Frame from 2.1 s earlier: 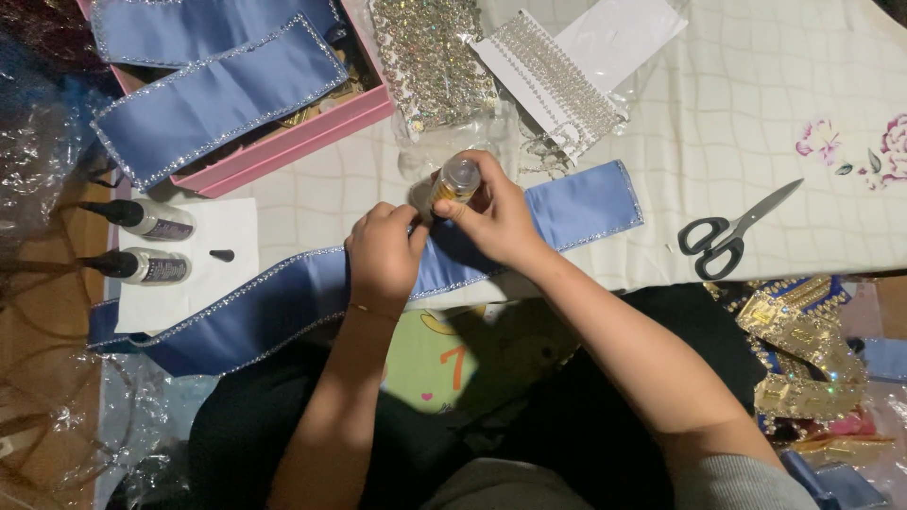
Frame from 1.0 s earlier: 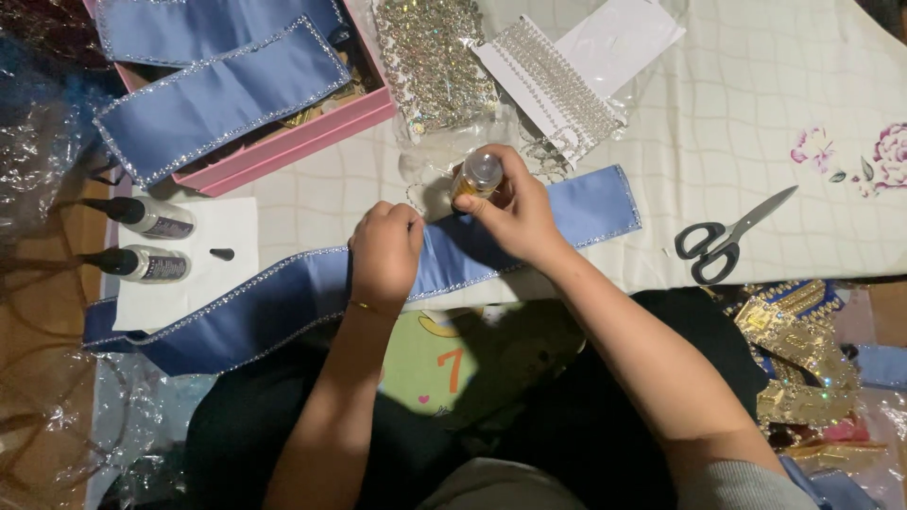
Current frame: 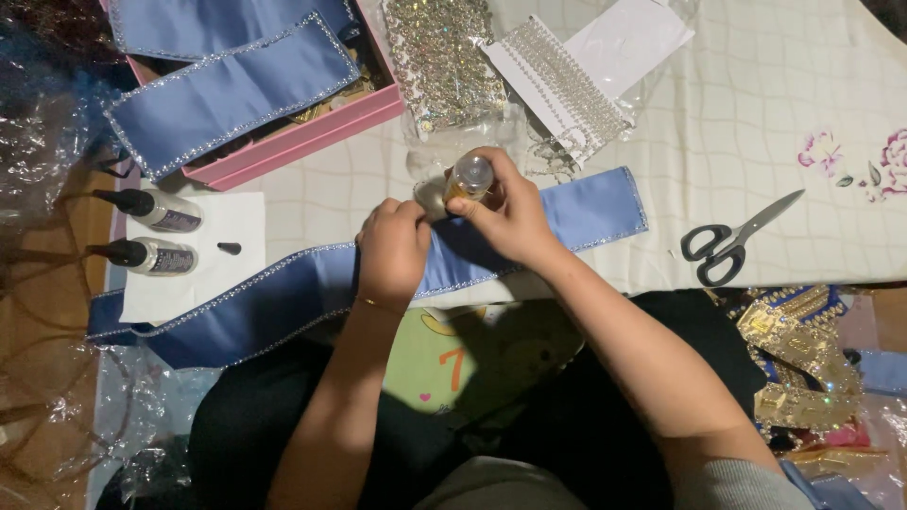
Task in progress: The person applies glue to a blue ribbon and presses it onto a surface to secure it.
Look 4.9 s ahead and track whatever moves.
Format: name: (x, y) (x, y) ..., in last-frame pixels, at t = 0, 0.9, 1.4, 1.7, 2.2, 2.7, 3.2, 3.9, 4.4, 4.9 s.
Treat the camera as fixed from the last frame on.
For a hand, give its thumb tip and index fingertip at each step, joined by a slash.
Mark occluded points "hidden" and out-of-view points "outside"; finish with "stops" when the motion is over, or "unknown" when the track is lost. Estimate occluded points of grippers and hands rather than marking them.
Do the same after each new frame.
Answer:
yellow-label glue bottle: (468, 181) (501, 172) (480, 180) (501, 172) (518, 167) (516, 167) (507, 167) (574, 145) (444, 157) (359, 176)
left hand: (424, 225)/(421, 220) (425, 221)/(421, 226) (424, 221)/(420, 226) (426, 222)/(422, 227) (425, 221)/(423, 227) (425, 221)/(421, 225) (425, 220)/(422, 224) (424, 221)/(420, 226) (426, 231)/(419, 237) (420, 263)/(423, 242)
right hand: (440, 204)/(462, 157) (475, 190)/(501, 145) (460, 199)/(482, 156) (476, 191)/(502, 146) (497, 183)/(525, 140) (495, 186)/(520, 144) (486, 187)/(511, 142) (616, 126)/(593, 120) (464, 174)/(453, 148) (368, 205)/(353, 154)

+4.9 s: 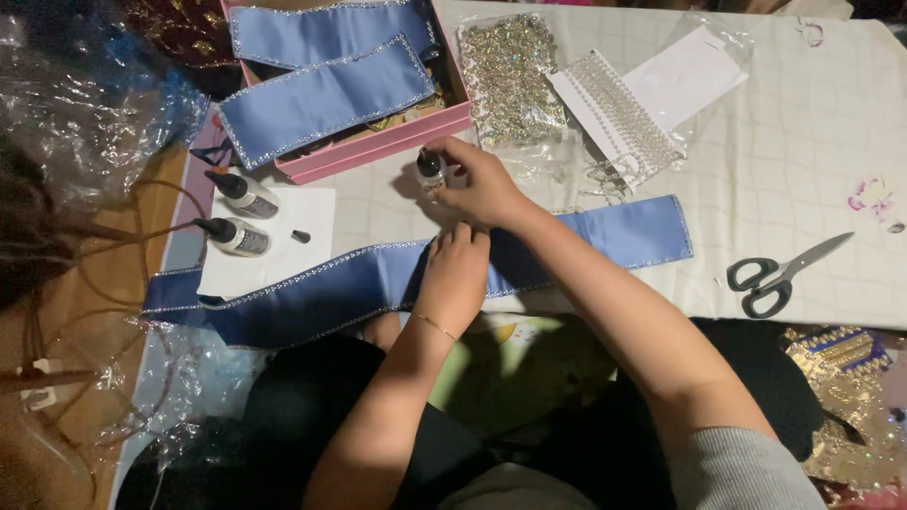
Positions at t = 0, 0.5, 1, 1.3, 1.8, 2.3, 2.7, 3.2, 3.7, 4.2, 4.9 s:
thin rhinestone chain: (483, 188) (474, 192) (481, 196) (501, 202) (544, 216) (549, 210) (548, 209) (548, 211) (542, 214) stops
left hand: (474, 260)/(479, 242) (471, 262)/(480, 237) (464, 269)/(479, 231) (466, 277)/(473, 229) (457, 278)/(464, 235) (467, 248)/(477, 233) (474, 271)/(496, 240) (483, 278)/(508, 247) (489, 280)/(501, 246) (488, 279)/(503, 242) (491, 284)/(487, 237)
right hand: (433, 201)/(426, 153) (471, 187)/(460, 169) (500, 201)/(485, 188) (514, 205)/(516, 197) (544, 221)/(548, 209) (548, 226)/(553, 221) (549, 219)/(555, 218) (548, 216)/(558, 222) (544, 232)/(554, 228) stops

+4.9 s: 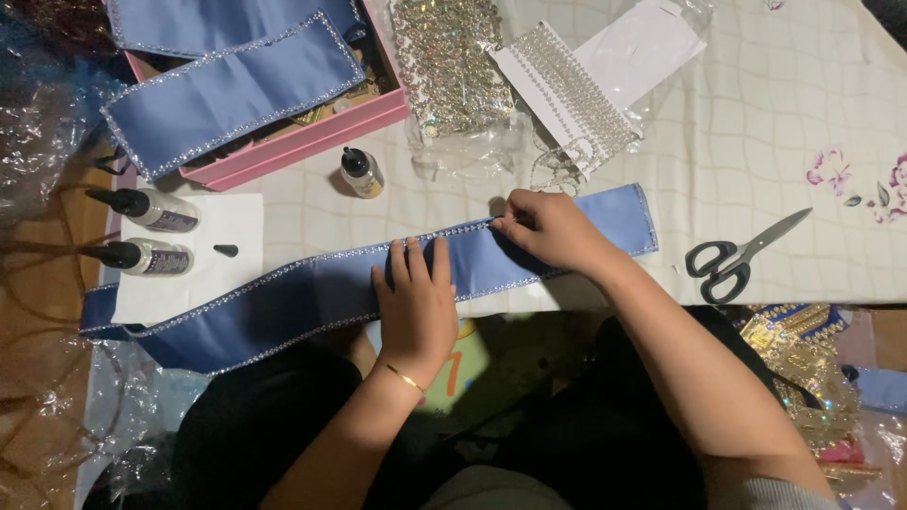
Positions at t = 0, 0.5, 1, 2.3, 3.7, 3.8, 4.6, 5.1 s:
left hand: (449, 288)/(439, 241) (452, 287)/(425, 236) (450, 288)/(425, 238) (452, 290)/(426, 238) (443, 291)/(436, 234) (442, 291)/(434, 234) (408, 289)/(405, 242) (475, 279)/(462, 240)

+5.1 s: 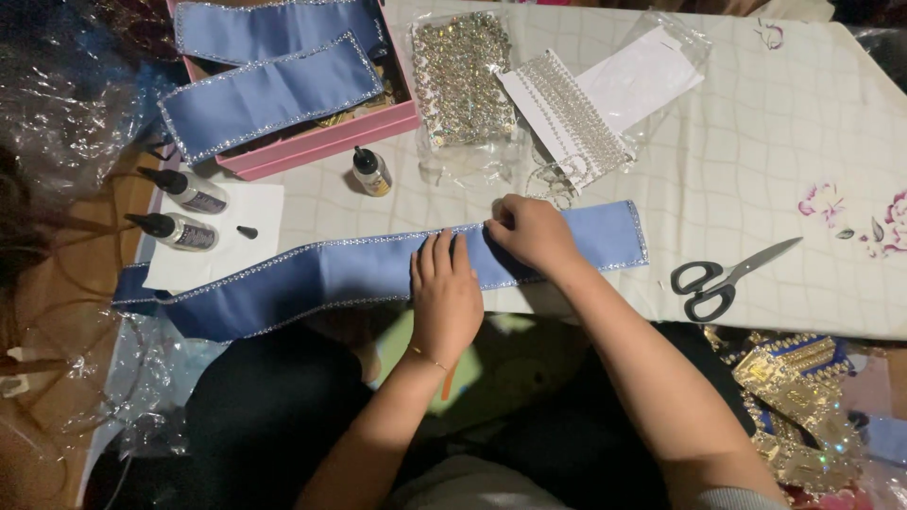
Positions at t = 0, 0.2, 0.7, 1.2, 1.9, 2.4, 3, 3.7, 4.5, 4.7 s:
thin rhinestone chain: (486, 224) (486, 223) (487, 223) (487, 224) (487, 224) (486, 225) (497, 226) (562, 195) (490, 222) (490, 224)
right hand: (491, 227)/(504, 225) (492, 228)/(505, 225) (493, 228)/(506, 226) (493, 229)/(507, 226) (491, 230)/(507, 229) (495, 231)/(509, 230) (500, 233)/(511, 225) (598, 187)/(605, 172) (492, 225)/(498, 221) (494, 225)/(500, 223)

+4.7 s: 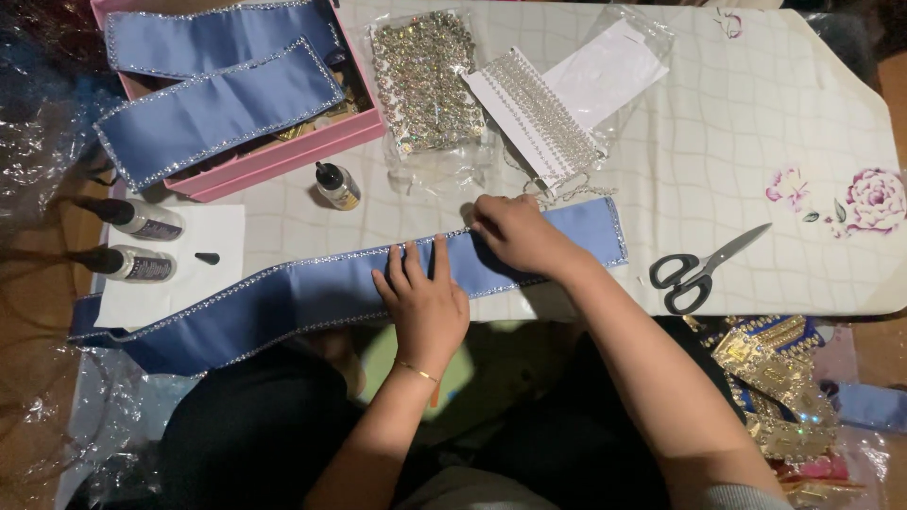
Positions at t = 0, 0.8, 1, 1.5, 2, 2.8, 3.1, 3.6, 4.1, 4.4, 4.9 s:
right hand: (475, 229)/(482, 226) (469, 232)/(483, 229) (471, 231)/(483, 228) (469, 232)/(483, 230) (473, 233)/(483, 230) (476, 242)/(489, 242) (477, 243)/(489, 243) (477, 239)/(488, 240) (473, 242)/(484, 241) (474, 241)/(486, 239) (480, 240)/(491, 238)

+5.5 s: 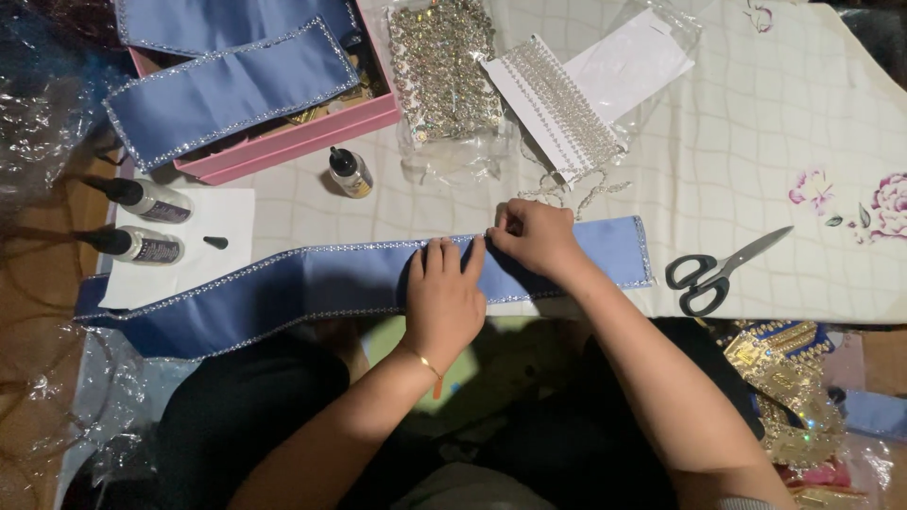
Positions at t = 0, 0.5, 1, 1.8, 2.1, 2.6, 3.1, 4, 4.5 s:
left hand: (472, 284)/(478, 236) (470, 283)/(478, 237) (471, 283)/(475, 239) (440, 292)/(435, 254) (442, 292)/(433, 257) (442, 293)/(438, 260) (443, 295)/(435, 272) (410, 282)/(422, 238) (471, 278)/(462, 234)
right hand: (496, 236)/(507, 236) (497, 237)/(508, 237) (495, 261)/(480, 236) (492, 266)/(459, 241) (498, 269)/(464, 243) (483, 273)/(457, 243) (458, 275)/(430, 244) (469, 277)/(446, 226) (496, 244)/(481, 220)

